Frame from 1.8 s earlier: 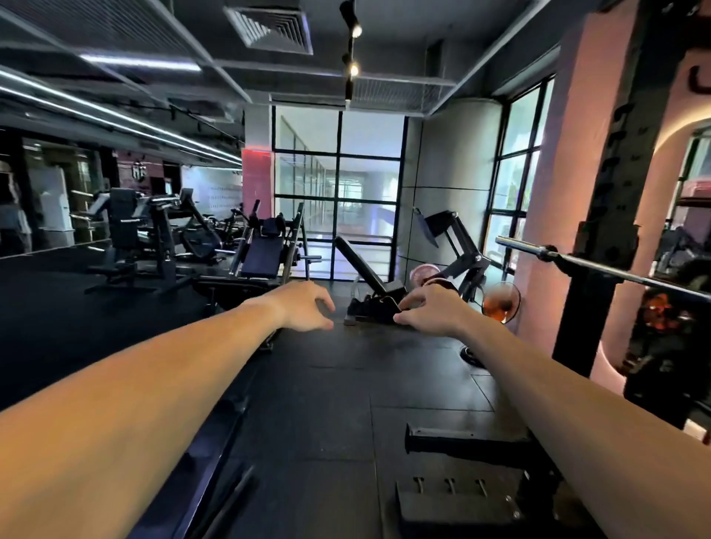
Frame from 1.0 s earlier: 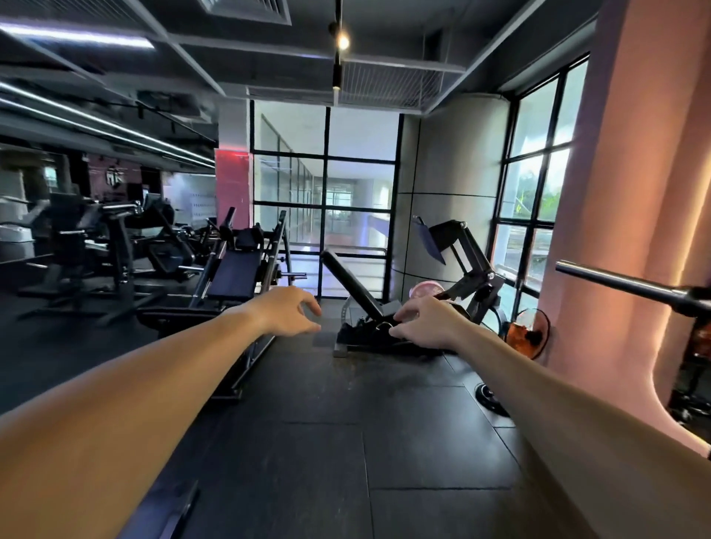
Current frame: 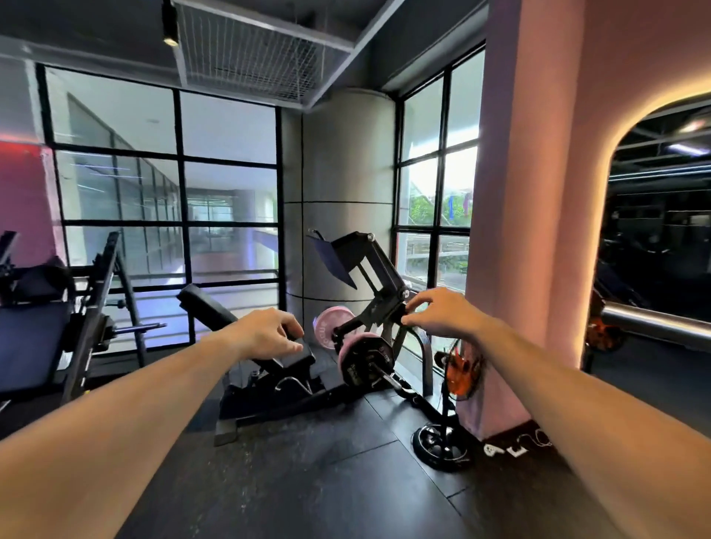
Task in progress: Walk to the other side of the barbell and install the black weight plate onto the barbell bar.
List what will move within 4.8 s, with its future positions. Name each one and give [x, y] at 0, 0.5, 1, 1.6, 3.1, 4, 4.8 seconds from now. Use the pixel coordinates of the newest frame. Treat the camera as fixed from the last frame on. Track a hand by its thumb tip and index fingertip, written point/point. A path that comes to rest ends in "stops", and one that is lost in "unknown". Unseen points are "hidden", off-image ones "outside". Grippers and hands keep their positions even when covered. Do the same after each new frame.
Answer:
left hand: [302, 350]/[302, 341] [378, 298]/[378, 294] [456, 294]/[458, 291] [563, 286]/[566, 285] outside outside outside
right hand: [400, 321]/[401, 314] [425, 299]/[429, 297] [486, 302]/[491, 301] [595, 295]/[601, 296] outside outside outside

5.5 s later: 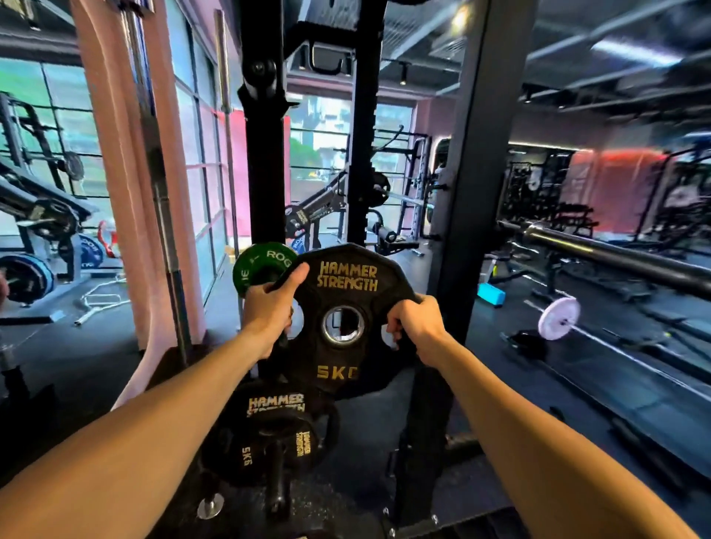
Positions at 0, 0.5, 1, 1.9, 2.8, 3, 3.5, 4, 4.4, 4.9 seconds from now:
black 5 kg Hammer Strength weight plate: [343, 321] [655, 313] outside outside outside [699, 284] [615, 260] [546, 240] [530, 236] [533, 237]
left hand: [316, 260]/[302, 297] [676, 233]/[595, 275] outside outside outside outside/[710, 274] [637, 224]/[611, 250] [547, 209]/[533, 229] [529, 207]/[515, 227] [530, 223]/[498, 220]
right hand: [405, 328]/[405, 323] outside outside outside outside outside [649, 266]/[643, 263] [573, 242]/[576, 239] [556, 238]/[556, 236] [563, 243]/[563, 233]

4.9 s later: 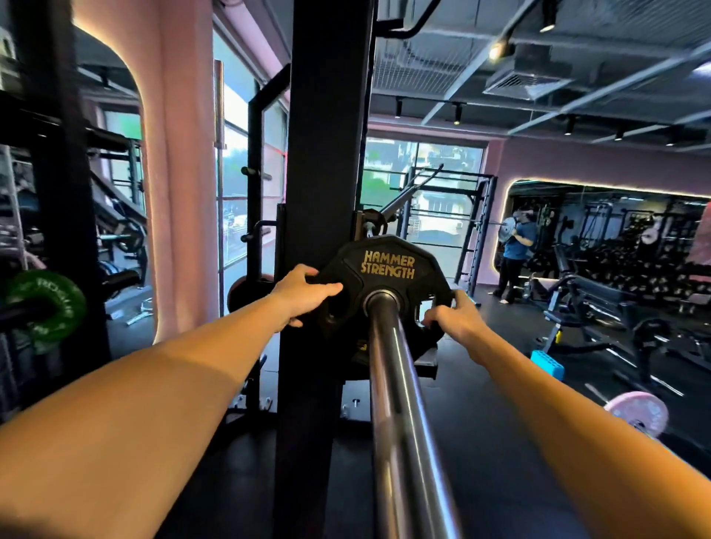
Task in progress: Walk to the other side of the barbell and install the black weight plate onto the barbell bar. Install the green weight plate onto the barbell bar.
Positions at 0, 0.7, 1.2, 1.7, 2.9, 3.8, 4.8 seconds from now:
green Rogue weight plate: [47, 306] [47, 306] [47, 306] [47, 306] outside outside [404, 434]
left hand: [341, 281]/[318, 271] [74, 344]/[72, 338] outside outside outside outside/[264, 523] [360, 418]/[336, 395]
right hand: [427, 318]/[435, 302] [324, 280]/[324, 281] [49, 388]/[41, 385] [48, 332]/[53, 327] outside outside [456, 433]/[473, 381]

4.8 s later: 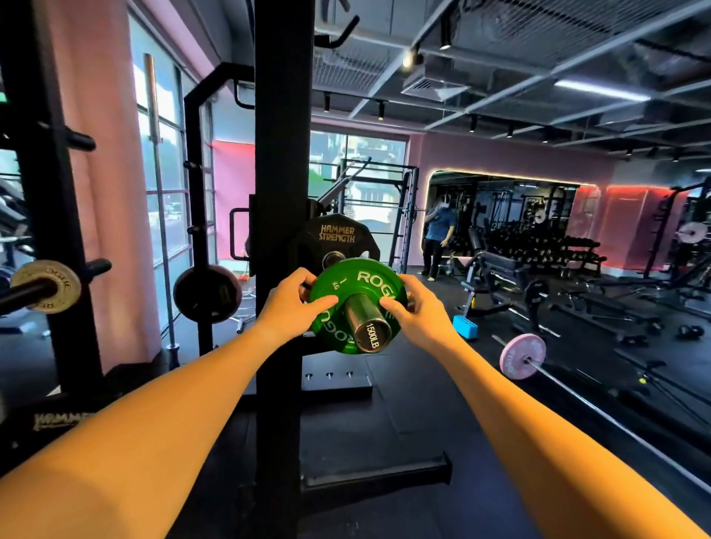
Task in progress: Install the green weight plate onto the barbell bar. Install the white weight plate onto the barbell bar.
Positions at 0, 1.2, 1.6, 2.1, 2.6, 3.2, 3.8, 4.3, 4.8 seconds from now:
green Rogue weight plate: [358, 306] [336, 261] stops
small off-white Rogue weight plate: [47, 287] [47, 287] [47, 287] [47, 287] [47, 287] [47, 287] [43, 285] outside [44, 334]
left hand: [336, 299]/[322, 291] [322, 258]/[298, 229] [319, 259]/[292, 234] [259, 254]/[254, 249] [42, 305]/[40, 301] outside [33, 277]/[34, 268] outside [30, 315]/[39, 301]
right hand: [381, 298]/[389, 279] [350, 262]/[372, 231] [351, 261]/[371, 230] [329, 240]/[332, 232] [148, 292]/[155, 284] [48, 303]/[56, 298] [58, 280]/[68, 277] outside [66, 318]/[68, 319]

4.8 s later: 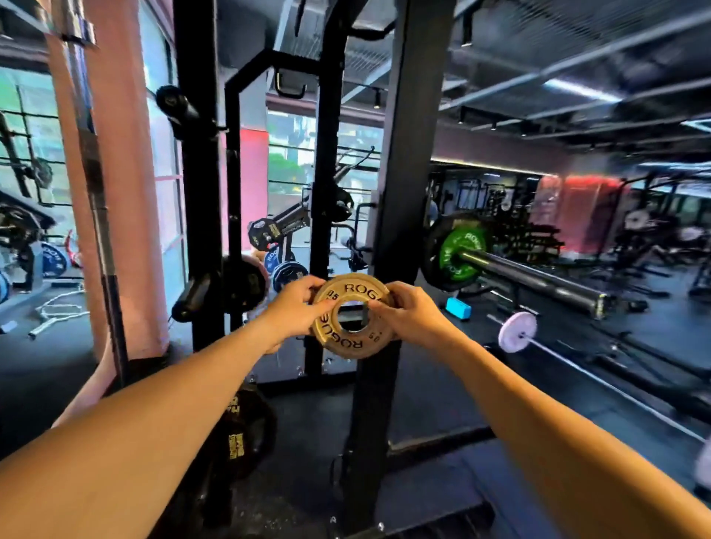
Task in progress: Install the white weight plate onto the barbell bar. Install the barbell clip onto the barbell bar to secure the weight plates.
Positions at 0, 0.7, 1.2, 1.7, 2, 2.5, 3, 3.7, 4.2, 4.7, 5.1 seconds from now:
small off-white Rogue weight plate: [353, 316] [592, 327] [585, 304] [551, 293] [527, 283] [483, 266] [456, 253] stops
left hand: [333, 302]/[332, 290] [576, 310]/[567, 298] [578, 294]/[578, 281] [542, 284]/[539, 272] [519, 275]/[516, 263] [475, 257]/[472, 247] [450, 250]/[431, 221] [447, 253]/[426, 231] [437, 253]/[429, 248] [301, 297]/[299, 292] [209, 284]/[207, 278]
right hand: [369, 302]/[372, 303] [612, 314]/[607, 303] [603, 297]/[600, 284] [571, 284]/[562, 271] [545, 275]/[539, 262] [498, 260]/[495, 248] [468, 251]/[479, 227] [474, 253]/[479, 233] [482, 233]/[476, 229] [359, 283]/[354, 278] [278, 271]/[278, 268]

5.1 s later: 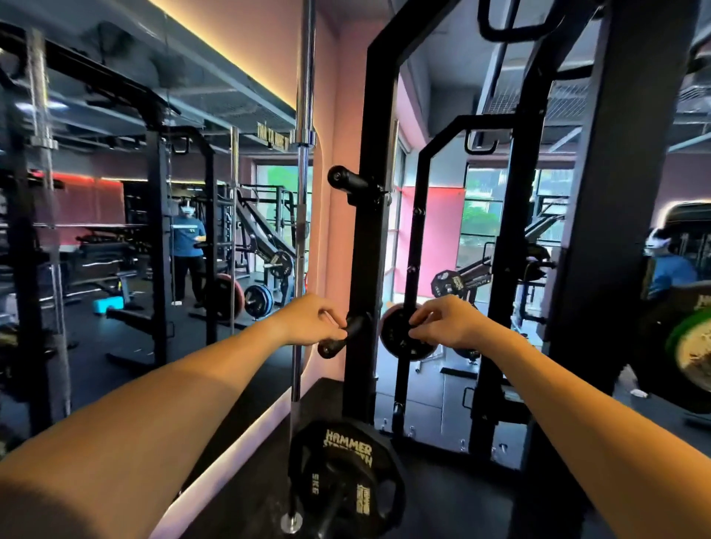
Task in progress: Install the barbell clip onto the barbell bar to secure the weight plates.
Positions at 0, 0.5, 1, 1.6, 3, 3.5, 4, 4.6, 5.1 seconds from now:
black barbell clip: [366, 192] [366, 192] [366, 192] [358, 193] [582, 341] outside outside outside outside
left hand: [342, 332]/[343, 326] [334, 257]/[334, 240] [354, 216]/[351, 185] [349, 215]/[352, 182] [562, 335]/[570, 299] outside outside outside outside
right hand: [409, 331]/[409, 328] [376, 254]/[381, 244] [369, 214]/[389, 186] [359, 207]/[376, 185] [636, 369]/[630, 312] outside outside outside outside

